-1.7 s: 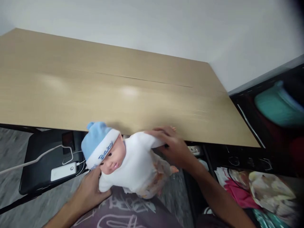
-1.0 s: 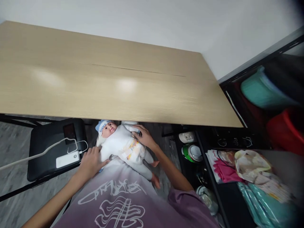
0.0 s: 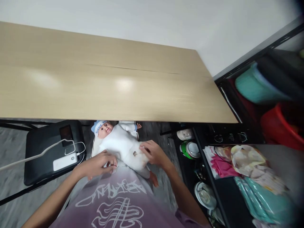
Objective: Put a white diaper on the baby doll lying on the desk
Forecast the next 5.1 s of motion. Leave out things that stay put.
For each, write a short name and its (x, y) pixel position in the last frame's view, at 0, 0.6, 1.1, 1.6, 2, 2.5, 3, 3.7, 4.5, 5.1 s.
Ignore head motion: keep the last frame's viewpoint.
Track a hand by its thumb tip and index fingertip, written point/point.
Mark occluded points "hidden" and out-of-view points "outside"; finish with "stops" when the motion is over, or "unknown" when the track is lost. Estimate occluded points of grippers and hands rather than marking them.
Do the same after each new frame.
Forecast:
baby doll in white outfit and blue hat: (121, 143) (120, 139) (117, 140) (110, 141) (111, 146) (109, 146) (110, 146) (108, 146) (122, 155) (127, 116)
white diaper with orange print: (138, 155) (145, 157) (139, 144) (134, 131) (126, 137) (132, 142) (135, 141) (133, 145) hidden hidden
left hand: (116, 167)/(114, 169) (140, 152)/(139, 145) (141, 151)/(142, 144) (128, 158)/(133, 147) (133, 167)/(135, 158) (134, 167)/(134, 158) (134, 166)/(134, 156) (120, 162)/(123, 156) (96, 160)/(93, 150) (104, 110)/(101, 103)
right hand: (139, 147)/(139, 151) (143, 159)/(146, 162) unknown

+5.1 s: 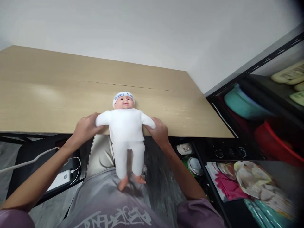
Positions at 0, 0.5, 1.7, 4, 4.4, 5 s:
baby doll in white outfit and blue hat: (126, 130) (121, 102) (123, 82) (121, 78) stops
white diaper with orange print: hidden hidden hidden (132, 158) (131, 150) (122, 147)
left hand: (104, 124)/(102, 117) (106, 100)/(100, 96) (109, 80)/(100, 76) (137, 154)/(134, 154) (125, 161)/(117, 147) (119, 148)/(117, 147)
right hand: (145, 122)/(147, 120) (136, 100)/(140, 100) (138, 85)/(145, 81) unknown

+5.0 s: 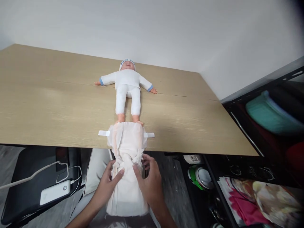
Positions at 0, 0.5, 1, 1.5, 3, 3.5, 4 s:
baby doll in white outfit and blue hat: (128, 84) (128, 84) (128, 84) (128, 83) (126, 69) (125, 77) (126, 84)
white diaper with orange print: (127, 166) (127, 164) (125, 144) (123, 143) hidden (125, 109) (125, 109)
left hand: (123, 168)/(120, 162) (121, 178)/(120, 163) (115, 117)/(130, 110) (130, 117)/(138, 120) (139, 78)/(139, 70) (137, 101)/(140, 92) (110, 114)/(117, 109)
right hand: (136, 164)/(142, 157) (115, 145)/(119, 129) stops

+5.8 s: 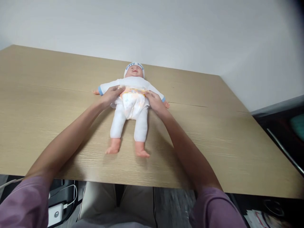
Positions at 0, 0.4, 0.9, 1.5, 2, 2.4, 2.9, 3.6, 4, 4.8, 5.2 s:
white diaper with orange print: (133, 103) (133, 110) (133, 114) (133, 115) (133, 116) (134, 113) (125, 113) (127, 114) (128, 113) (128, 120) (131, 113)
left hand: (128, 87)/(124, 94) (121, 87)/(120, 87) (150, 109)/(146, 101) (146, 112)/(145, 97) (148, 111)/(146, 97) (127, 98)/(127, 90) (110, 110)/(106, 110) (125, 96)/(120, 103) (122, 96)/(119, 95) (127, 134)/(124, 134) (129, 123)/(121, 123)
right hand: (145, 91)/(142, 98) (155, 101)/(155, 104) (151, 111)/(157, 113) (146, 99)/(150, 104) (145, 111)/(142, 100) (146, 112)/(141, 101) (123, 100)/(121, 93) (118, 104)/(117, 90) (123, 96)/(121, 88) (131, 138)/(132, 137) (132, 124)/(135, 126)

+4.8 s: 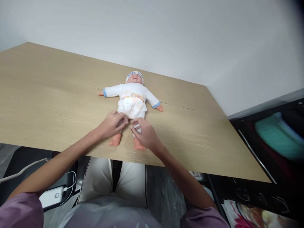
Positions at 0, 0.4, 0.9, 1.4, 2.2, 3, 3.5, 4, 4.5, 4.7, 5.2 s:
baby doll in white outfit and blue hat: (133, 94) (133, 94) (133, 94) (133, 94) (133, 94) (133, 94) (133, 94) (133, 94) (133, 93) (133, 92) (146, 157)
white diaper with orange print: (132, 107) (132, 104) (132, 103) (132, 104) (132, 104) (132, 105) (133, 105) (132, 104) (131, 105) (131, 104) (169, 186)
left hand: (128, 121)/(126, 122) (130, 115)/(123, 115) (129, 112)/(125, 111) (129, 111)/(120, 104) (129, 107)/(126, 108) (130, 107)/(129, 110) unknown
right hand: (132, 125)/(132, 124) (132, 116)/(134, 118) (132, 114)/(134, 114) (136, 111)/(142, 110) (135, 111)/(139, 116) (135, 110)/(134, 109) (137, 109)/(140, 114) (139, 110)/(141, 111) (150, 100)/(155, 95) (147, 95)/(148, 90) (166, 137)/(158, 126)

